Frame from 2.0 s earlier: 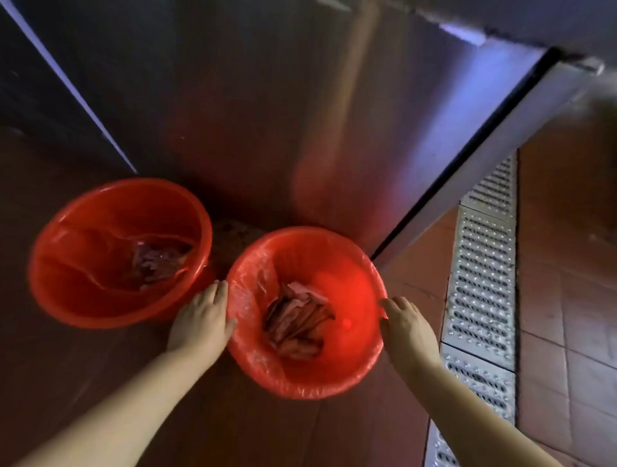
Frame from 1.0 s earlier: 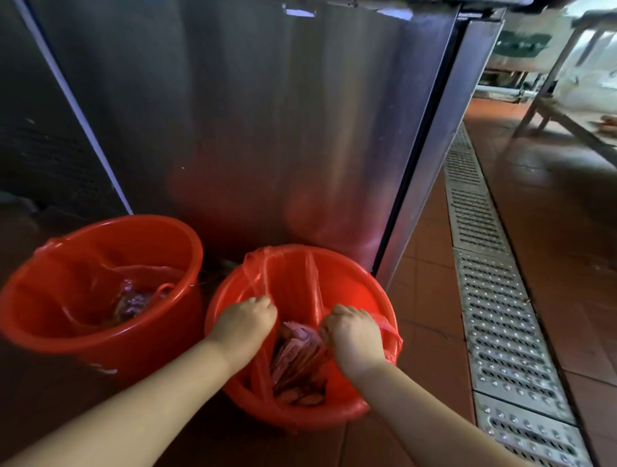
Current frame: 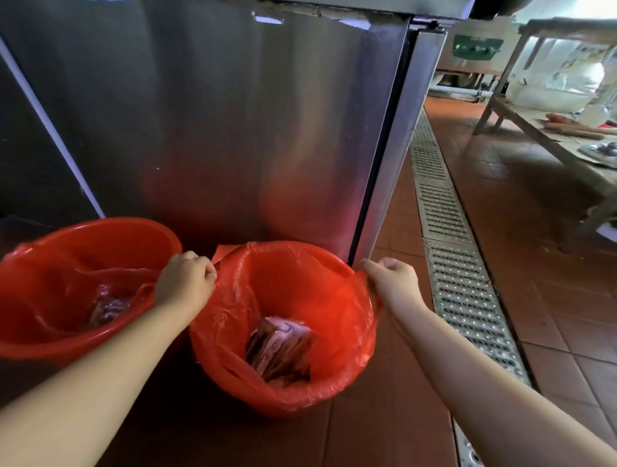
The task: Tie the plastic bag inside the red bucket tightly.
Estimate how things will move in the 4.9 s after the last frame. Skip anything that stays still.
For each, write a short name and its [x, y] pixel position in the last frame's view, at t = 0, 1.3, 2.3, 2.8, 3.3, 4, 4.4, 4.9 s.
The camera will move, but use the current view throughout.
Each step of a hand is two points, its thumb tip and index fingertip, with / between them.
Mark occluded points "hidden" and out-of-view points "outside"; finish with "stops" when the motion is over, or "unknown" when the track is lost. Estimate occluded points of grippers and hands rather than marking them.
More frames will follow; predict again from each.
red plastic bag of scraps: [284, 332] [269, 327] [266, 330] [267, 334] [263, 335] [261, 316] [254, 328] [237, 344]
left hand: [212, 273]/[210, 269] [290, 227]/[301, 224] [272, 278]/[278, 260] [285, 287]/[288, 286] [222, 279]/[215, 285] [172, 224]/[173, 235] [169, 244]/[173, 253] [183, 283]/[189, 294]
right hand: [361, 264]/[374, 278] [275, 255]/[269, 267] [296, 286]/[293, 280] [295, 287]/[309, 283] [319, 293]/[336, 305] [381, 226]/[381, 245] [375, 242]/[376, 260] [329, 270]/[339, 291]

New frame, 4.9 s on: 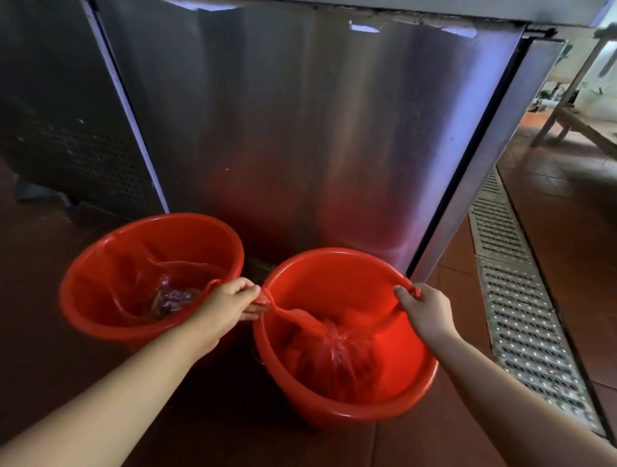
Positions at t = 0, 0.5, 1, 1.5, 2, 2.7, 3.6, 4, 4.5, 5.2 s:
red plastic bag of scraps: [333, 358] [216, 337] stops
red plastic bag of scraps: [164, 294] [164, 294] [125, 353] [126, 373] [111, 374] [114, 381] [130, 382] [134, 385] [130, 373] [100, 333]
left hand: [256, 285]/[262, 297] [159, 339]/[164, 322] [183, 403]/[179, 379] [53, 364]/[32, 319] [20, 327]/[26, 324] [87, 305]/[94, 295] [112, 319]/[128, 304] [120, 326]/[122, 327] [90, 304]/[89, 308] outside
right hand: [397, 285]/[409, 309] [285, 293]/[293, 300] [213, 321]/[204, 315] [189, 326]/[187, 327] [139, 280]/[137, 286] [117, 301]/[107, 317] [138, 317]/[123, 325] [134, 332]/[139, 321] [121, 298]/[130, 316] [194, 234]/[194, 254]

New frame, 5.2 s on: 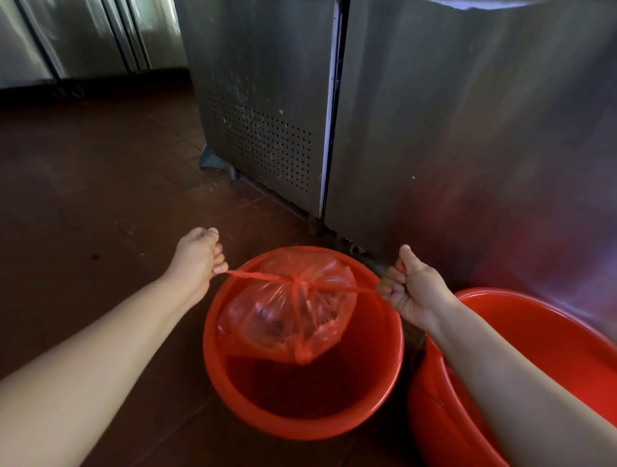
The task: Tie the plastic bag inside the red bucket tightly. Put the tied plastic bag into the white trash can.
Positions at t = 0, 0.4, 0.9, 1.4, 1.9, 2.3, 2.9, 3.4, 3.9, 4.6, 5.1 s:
red plastic bag of scraps: [471, 381] [471, 381] [471, 381] [471, 381] [471, 381] [553, 371] outside hidden hidden hidden outside
red plastic bag of scraps: [289, 310] [294, 347] [298, 368] [324, 376] [354, 372] [350, 342] [384, 221] hidden hidden hidden hidden
left hand: [212, 232]/[213, 236] [234, 250]/[242, 258] [277, 318]/[275, 317] [366, 333]/[367, 326] [377, 322]/[373, 325] [352, 314]/[359, 324] [357, 179]/[359, 182] unknown
right hand: [401, 245]/[403, 267] [387, 259]/[374, 280] [359, 317]/[366, 317] [371, 328]/[367, 323] [455, 321]/[457, 309] [451, 365]/[446, 346] outside unknown

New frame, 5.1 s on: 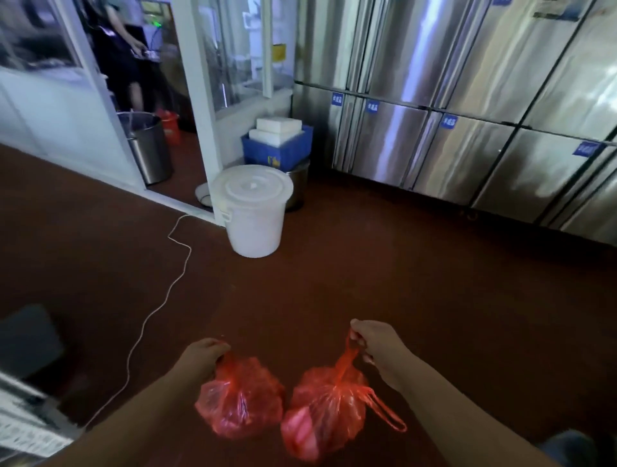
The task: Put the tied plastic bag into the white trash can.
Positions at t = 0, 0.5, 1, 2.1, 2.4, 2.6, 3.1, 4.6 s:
red plastic bag of scraps: [325, 412] [304, 266] [270, 227] [236, 261] [237, 262] [243, 263] stops
red plastic bag of scraps: [241, 397] [233, 314] [226, 262] [221, 295] stops
round white trash can lid: [252, 186] [252, 186] [252, 186] [252, 186] [252, 186] [252, 186] [252, 187] [293, 224]
left hand: [227, 351]/[229, 354] [230, 244]/[231, 244] [224, 205]/[225, 203] [219, 252]/[219, 251] [220, 244]/[218, 247] [218, 233]/[219, 233] [230, 204]/[229, 204] [286, 210]/[287, 209]
right hand: [350, 322]/[352, 338] [303, 208]/[304, 212] [268, 180]/[267, 179] [233, 229]/[232, 230] [234, 225]/[230, 226] [234, 210]/[229, 207] [247, 204]/[247, 198] [298, 207]/[296, 206]

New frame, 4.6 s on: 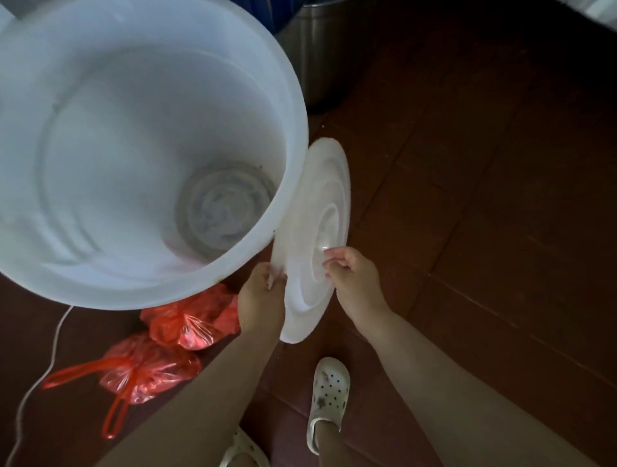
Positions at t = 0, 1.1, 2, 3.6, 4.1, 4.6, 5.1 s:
red plastic bag of scraps: [193, 318] [193, 318] [184, 309] outside [193, 122] [232, 189] [241, 193]
red plastic bag of scraps: [149, 368] [149, 368] [159, 358] outside [156, 196] [192, 210] [193, 217]
round white trash can lid: [313, 241] [306, 239] [272, 280] stops
left hand: [283, 276]/[285, 276] [245, 300]/[240, 282] [96, 432]/[92, 440] unknown
right hand: [331, 264]/[322, 254] [287, 300]/[271, 297] [120, 352]/[127, 359] unknown

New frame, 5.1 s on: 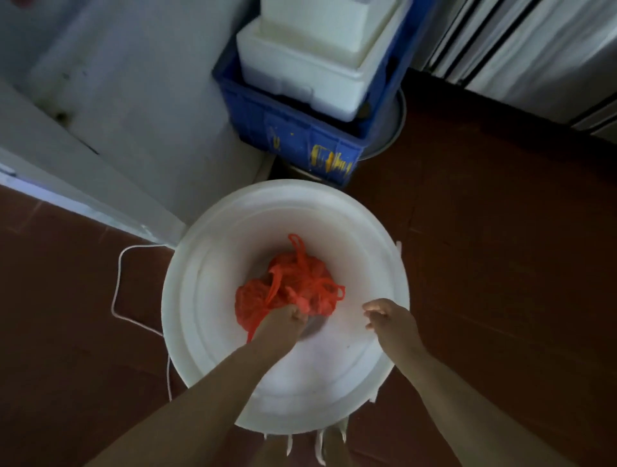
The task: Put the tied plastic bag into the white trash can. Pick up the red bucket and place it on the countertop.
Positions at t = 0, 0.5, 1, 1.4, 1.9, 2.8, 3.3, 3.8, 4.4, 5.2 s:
round white trash can lid: [398, 252] [398, 252] [419, 340] [467, 380] [485, 380] [273, 322] [272, 329] [272, 329] [272, 329] hidden
left hand: [302, 319]/[303, 322] [403, 390]/[403, 395] [403, 383]/[386, 374] [450, 385]/[441, 380] [385, 407]/[395, 397] [178, 358]/[171, 365] [169, 368]/[167, 365] outside unknown
right hand: [372, 314]/[360, 309] [461, 386]/[452, 381] [482, 416]/[473, 412] [533, 445]/[525, 441] [531, 442]/[524, 444] [313, 383]/[302, 372] [306, 382]/[296, 373] [260, 427]/[258, 421] outside unknown

